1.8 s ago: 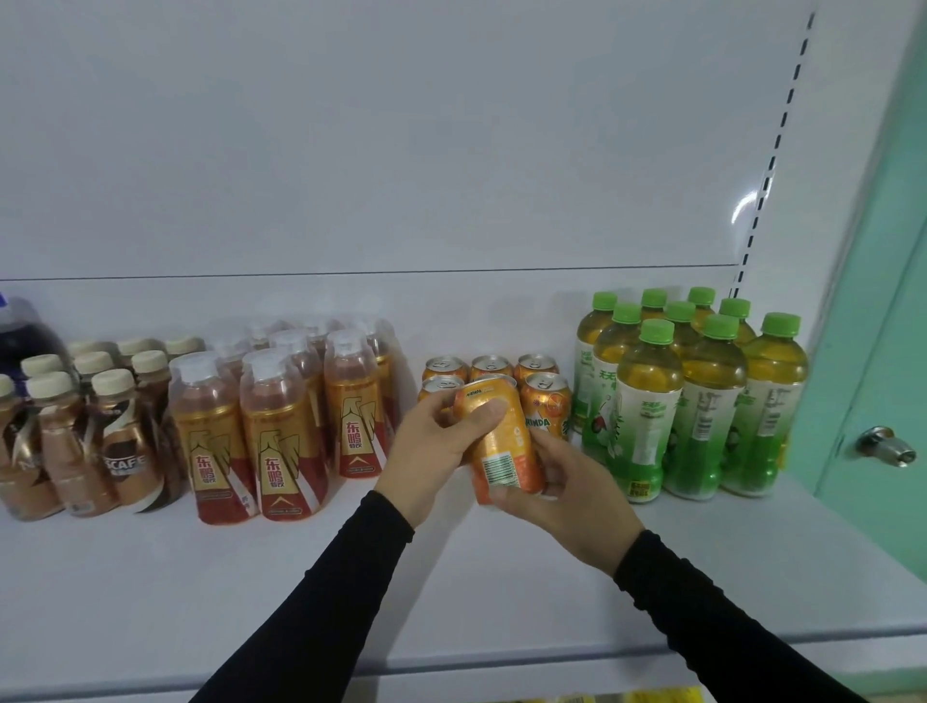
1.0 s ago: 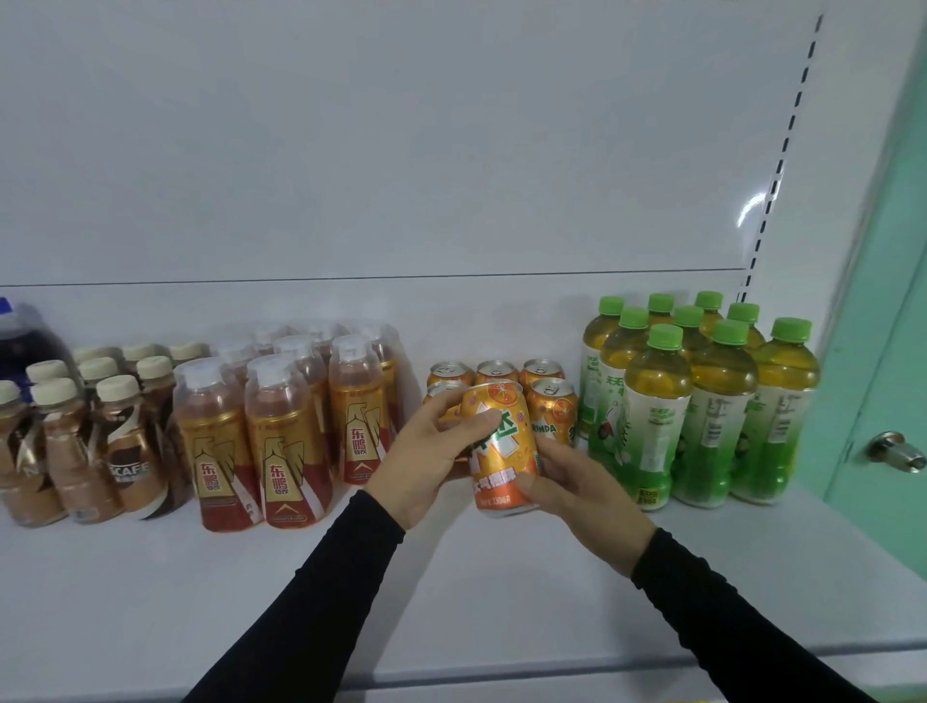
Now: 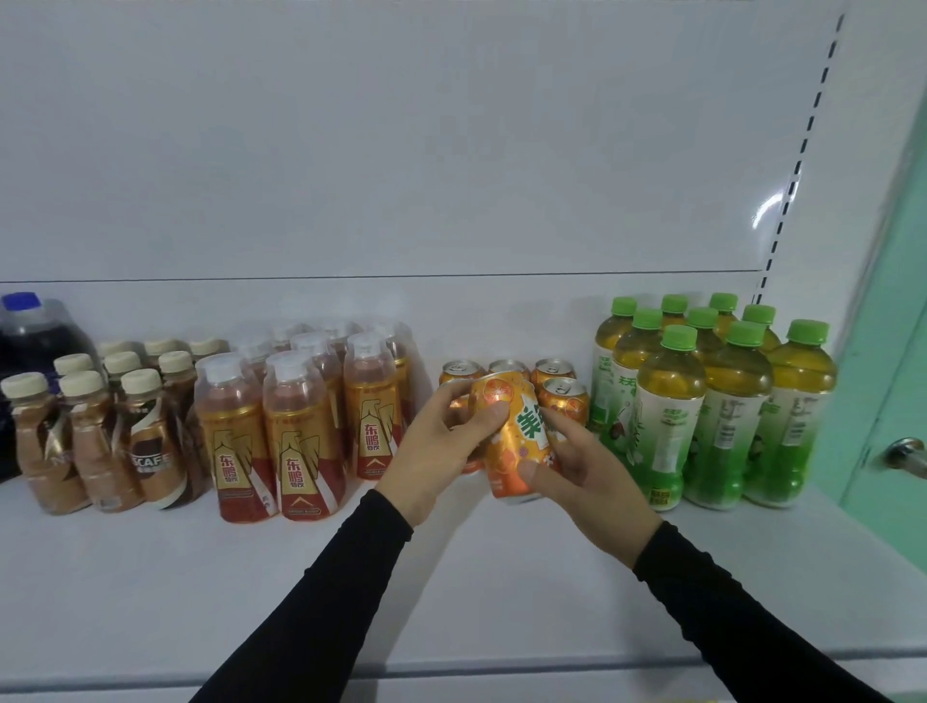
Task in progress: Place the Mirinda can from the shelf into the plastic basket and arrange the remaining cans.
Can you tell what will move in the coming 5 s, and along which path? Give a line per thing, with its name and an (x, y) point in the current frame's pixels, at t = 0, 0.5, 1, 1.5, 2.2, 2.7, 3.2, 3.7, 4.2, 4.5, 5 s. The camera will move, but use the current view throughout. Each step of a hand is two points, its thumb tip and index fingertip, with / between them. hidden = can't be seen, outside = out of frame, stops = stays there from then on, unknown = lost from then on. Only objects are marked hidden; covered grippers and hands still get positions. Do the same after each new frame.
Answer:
orange Mirinda can: (511, 435) (506, 425) (509, 429) (514, 422) (538, 429) (555, 446) (673, 480) outside hidden outside outside
left hand: (504, 405)/(491, 386) (487, 376)/(499, 398) (488, 379)/(502, 408) (515, 401)/(499, 366) (527, 462)/(528, 391) (560, 431)/(539, 398) (658, 452)/(652, 417) outside outside outside outside
right hand: (513, 471)/(527, 412) (493, 506)/(514, 396) (495, 493)/(518, 391) (512, 453)/(528, 383) (514, 475)/(539, 403) (539, 494)/(568, 410) (733, 510)/(769, 454) outside unknown

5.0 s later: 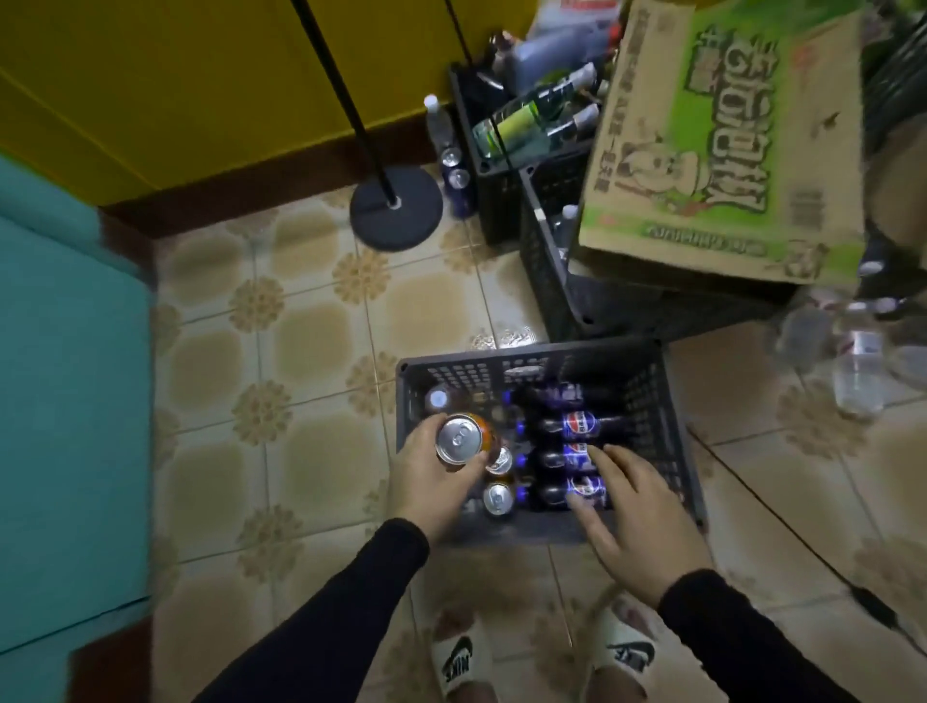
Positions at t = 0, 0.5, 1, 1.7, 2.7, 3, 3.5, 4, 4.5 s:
orange Mirinda can: (465, 442) (497, 424) (503, 425) hidden hidden hidden hidden hidden hidden
left hand: (489, 453)/(461, 419) (506, 433)/(490, 407) (506, 433)/(495, 406) unknown
right hand: (570, 490)/(590, 452) (553, 488)/(569, 468) (554, 483)/(570, 466) unknown

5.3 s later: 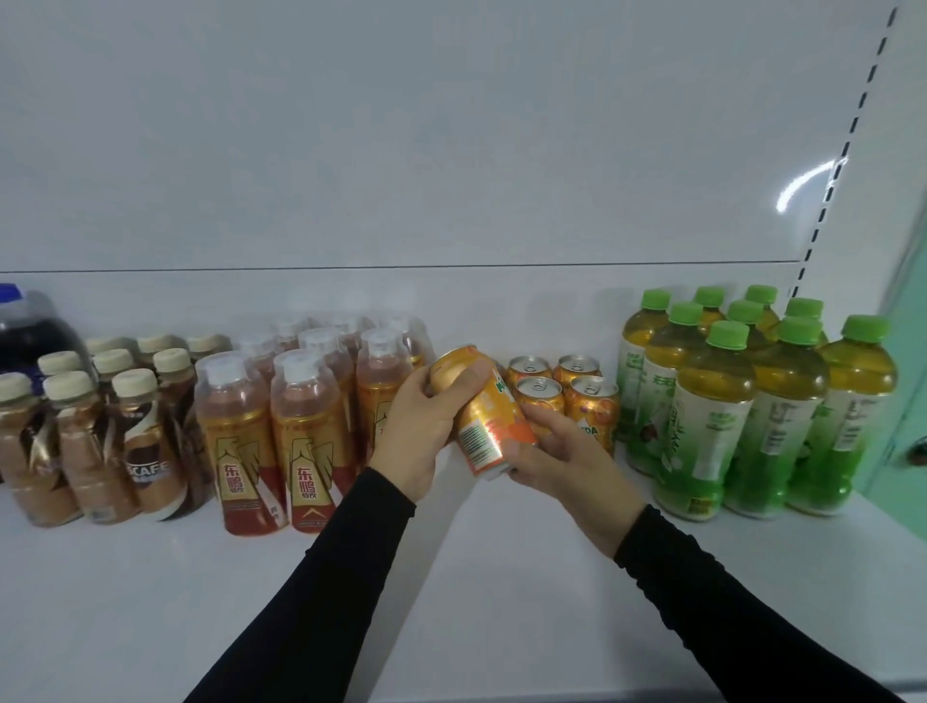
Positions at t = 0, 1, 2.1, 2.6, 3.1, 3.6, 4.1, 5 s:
orange Mirinda can: (484, 412) (504, 406) (524, 414) (492, 444) (488, 433) (489, 428) (492, 440) (492, 440)
orange Mirinda can: (540, 406) (540, 406) (540, 406) (540, 406) (540, 406) (540, 406) (540, 406) (552, 425)
left hand: (484, 365)/(470, 364) (496, 362)/(475, 366) (539, 450)/(517, 365) (509, 446)/(486, 385) (499, 434)/(472, 387) (499, 446)/(468, 385) (523, 395)/(494, 342) (564, 373)/(530, 354)
right hand: (494, 441)/(500, 408) (519, 424)/(506, 419) (502, 475)/(520, 403) (505, 498)/(511, 436) (531, 542)/(547, 485) (530, 541)/(548, 485) (532, 533)/(550, 480) (542, 482)/(557, 428)

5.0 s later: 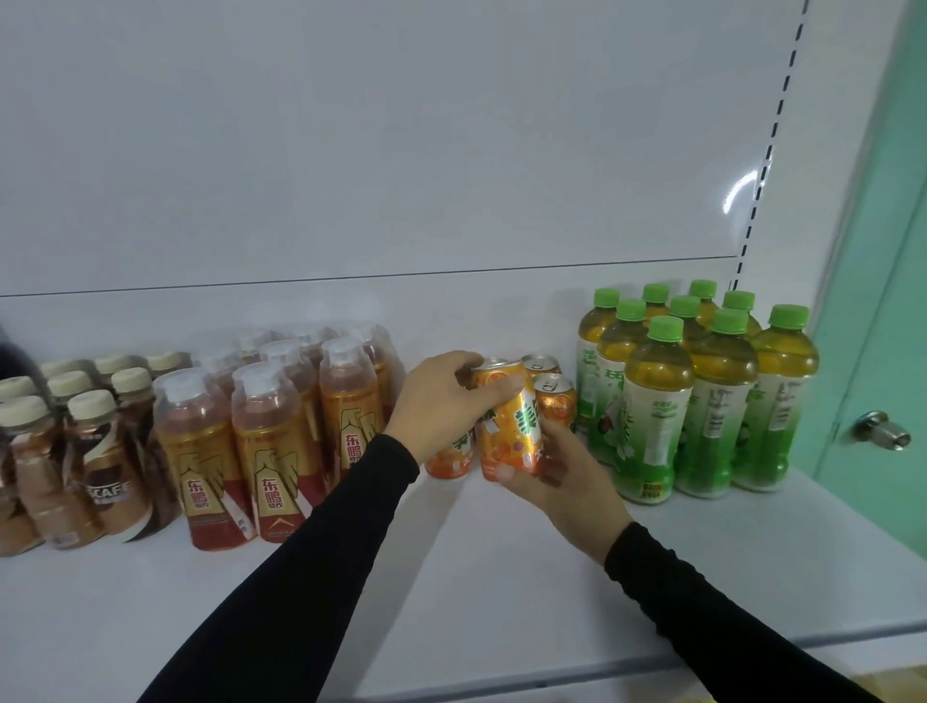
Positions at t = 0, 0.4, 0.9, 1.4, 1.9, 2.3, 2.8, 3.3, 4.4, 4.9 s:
orange Mirinda can: (508, 422) (485, 429) (479, 436) (481, 427) (483, 426) (483, 429) (484, 426) (489, 425) (509, 376) (501, 381)
left hand: (515, 372)/(485, 355) (477, 392)/(478, 389) (483, 400)/(475, 396) (471, 397)/(464, 393) (471, 395)/(469, 390) (477, 393)/(460, 389) (478, 387)/(457, 385) (484, 392)/(455, 383) (484, 336)/(501, 363) (480, 345)/(496, 360)
right hand: (496, 476)/(512, 425) (509, 467)/(486, 444) (476, 472)/(493, 435) (501, 442)/(492, 440) (519, 445)/(499, 430) (489, 456)/(505, 423) (483, 464)/(495, 429) (503, 452)/(496, 427) (489, 435)/(512, 347) (489, 453)/(506, 359)

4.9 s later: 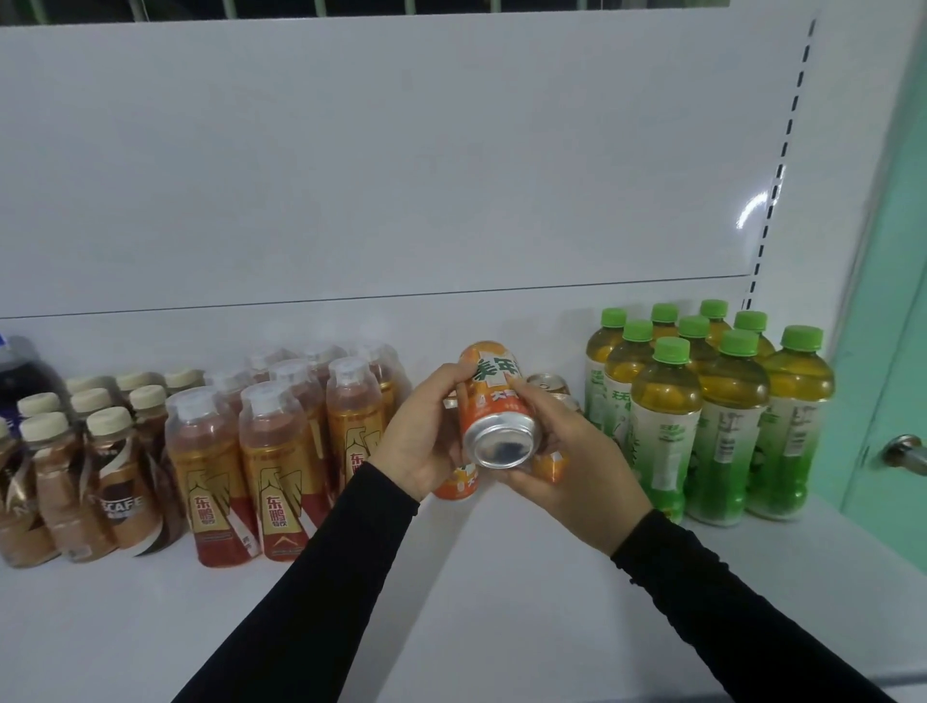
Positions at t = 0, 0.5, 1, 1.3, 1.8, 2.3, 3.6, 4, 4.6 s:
orange Mirinda can: (495, 406) (513, 420) (509, 437) (514, 455) (764, 596) hidden outside outside outside
left hand: (481, 366)/(498, 381) (520, 442)/(510, 375) (525, 462)/(506, 395) (503, 438)/(493, 407) (731, 537)/(737, 497) unknown
right hand: (489, 475)/(507, 381) (496, 479)/(514, 409) (500, 491)/(523, 418) (512, 509)/(537, 427) outside unknown

